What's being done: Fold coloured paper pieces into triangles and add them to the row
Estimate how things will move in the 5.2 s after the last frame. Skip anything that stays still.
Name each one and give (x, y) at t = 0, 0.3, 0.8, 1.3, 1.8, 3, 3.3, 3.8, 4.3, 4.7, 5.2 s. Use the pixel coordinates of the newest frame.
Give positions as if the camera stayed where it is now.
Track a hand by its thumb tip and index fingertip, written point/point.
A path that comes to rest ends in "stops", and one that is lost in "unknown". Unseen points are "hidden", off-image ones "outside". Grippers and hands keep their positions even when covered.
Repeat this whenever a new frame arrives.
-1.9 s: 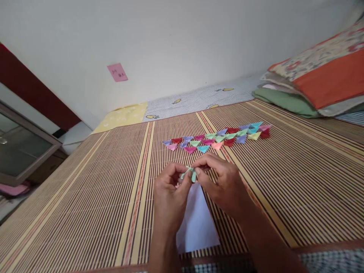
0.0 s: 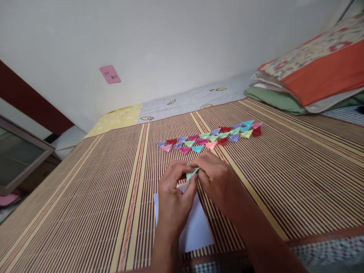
light green folded paper: (191, 174) (193, 181) (187, 175) (191, 181) (199, 187) (193, 178) (190, 177) (188, 173) (185, 170) stops
left hand: (195, 174)/(198, 174) (188, 169)/(186, 169) (187, 170)/(174, 158) (184, 172)/(190, 169) (192, 183)/(198, 188) (190, 176)/(194, 181) (188, 174)/(191, 184) (184, 173)/(188, 178) (183, 171)/(187, 175) stops
right hand: (201, 167)/(192, 173) (194, 167)/(194, 180) (191, 168)/(194, 166) (191, 173)/(194, 180) (197, 177)/(201, 183) (197, 171)/(191, 173) (195, 172)/(193, 177) (198, 167)/(196, 173) (198, 166)/(193, 171) (191, 171)/(189, 168) (197, 169)/(188, 168)

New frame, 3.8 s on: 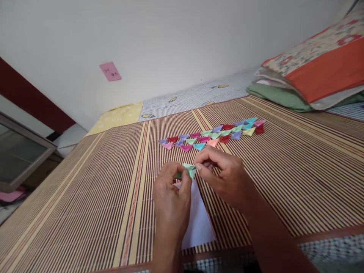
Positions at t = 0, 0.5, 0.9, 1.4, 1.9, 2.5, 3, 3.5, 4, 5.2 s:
light green folded paper: (189, 171) (187, 168) (188, 166) (189, 167) (189, 169) (197, 164) (199, 164) (192, 169) (192, 172) (189, 173)
left hand: (186, 171)/(190, 176) (184, 168)/(189, 173) (184, 168)/(189, 172) (185, 169)/(190, 172) (187, 169)/(190, 172) (192, 170)/(200, 171) (194, 170)/(203, 170) (192, 169)/(195, 172) (193, 169)/(195, 168) (170, 159)/(196, 156)
right hand: (200, 164)/(198, 170) (200, 163)/(195, 168) (193, 168)/(191, 165) (199, 166)/(189, 165) (192, 170)/(188, 163) (201, 162)/(197, 166) (203, 159)/(200, 166) (200, 163)/(192, 164) (200, 165)/(197, 172) (195, 167)/(191, 174)

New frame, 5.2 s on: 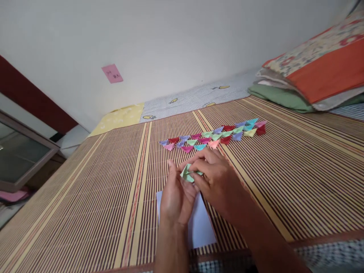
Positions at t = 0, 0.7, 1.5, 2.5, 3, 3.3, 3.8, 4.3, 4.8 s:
light green folded paper: (189, 174) (190, 178) (193, 175) (185, 171) (181, 173) (182, 175) (182, 176) (181, 177) (182, 180)
left hand: (170, 160)/(197, 157) (177, 162)/(196, 160) (179, 161)/(197, 161) (172, 163)/(185, 153) (167, 161)/(182, 154) (173, 164)/(185, 157) (173, 166)/(182, 161) (170, 169)/(179, 165) (167, 172)/(175, 172)
right hand: (195, 168)/(191, 175) (194, 174)/(190, 177) (195, 169)/(194, 175) (206, 158)/(201, 158) (193, 174)/(187, 178) (193, 178)/(192, 185) (196, 178)/(191, 184) (191, 172)/(195, 173) (192, 180)/(184, 176)

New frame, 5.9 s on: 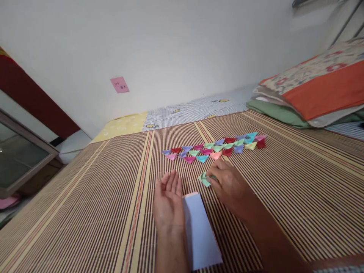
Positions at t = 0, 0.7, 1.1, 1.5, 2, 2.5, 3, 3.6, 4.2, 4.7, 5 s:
light green folded paper: (205, 180) (186, 166) (179, 161) stops
lavender paper sheet: (196, 229) (196, 229) (196, 229) (196, 229) (196, 229) (196, 229) (196, 229) (181, 224) (196, 202) (191, 182) (190, 184)
left hand: (160, 181)/(168, 175) (152, 181)/(153, 177) (148, 182)/(149, 178) (150, 181)/(150, 178) (150, 180)/(150, 178) (150, 180)/(150, 178) (136, 183)/(136, 180) (103, 209)/(104, 207) (122, 245)/(127, 240) (183, 177)/(183, 175) (176, 178)/(176, 183)

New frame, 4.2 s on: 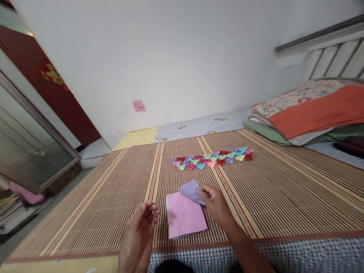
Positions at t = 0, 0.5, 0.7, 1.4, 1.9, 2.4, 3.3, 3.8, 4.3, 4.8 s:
lavender paper sheet: (192, 192) (189, 169) (187, 169) (180, 164) (178, 161) (175, 160) (179, 166) (176, 162) stops
left hand: (148, 204)/(150, 203) (184, 172)/(184, 172) (179, 173)/(179, 177) (171, 173)/(171, 181) (171, 173)/(172, 178) (174, 171)/(169, 168) (169, 170)/(169, 175) (179, 172)/(179, 176) (179, 171)/(182, 171) (182, 171)/(183, 171)
right hand: (196, 191)/(197, 198) (195, 168)/(193, 168) (194, 170)/(192, 169) (193, 168)/(196, 174) (192, 169)/(191, 173) (188, 169)/(192, 160) (191, 170)/(192, 173) (196, 167)/(192, 159) (192, 168)/(192, 172) (189, 170)/(194, 175)

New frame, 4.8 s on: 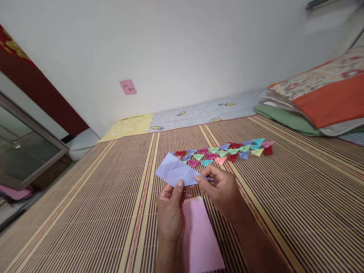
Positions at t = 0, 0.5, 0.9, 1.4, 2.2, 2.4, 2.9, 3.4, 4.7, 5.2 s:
lavender paper sheet: (179, 171) (183, 173) (189, 186) (184, 181) (187, 176) (186, 176) (183, 175) (188, 179) (192, 187) (190, 187)
left hand: (185, 179)/(185, 177) (187, 181)/(190, 183) (185, 179)/(197, 191) (178, 179)/(179, 185) (188, 182)/(190, 189) (186, 182)/(188, 188) (183, 181)/(185, 190) (190, 185)/(189, 195) (186, 183)/(185, 191) (187, 184)/(185, 188)
right hand: (195, 177)/(202, 183) (201, 175)/(200, 167) (204, 179)/(203, 183) (198, 187)/(189, 188) (199, 175)/(205, 184) (198, 175)/(204, 183) (197, 179)/(197, 177) (200, 173)/(198, 170) (195, 180)/(197, 185) (194, 190)/(196, 187)

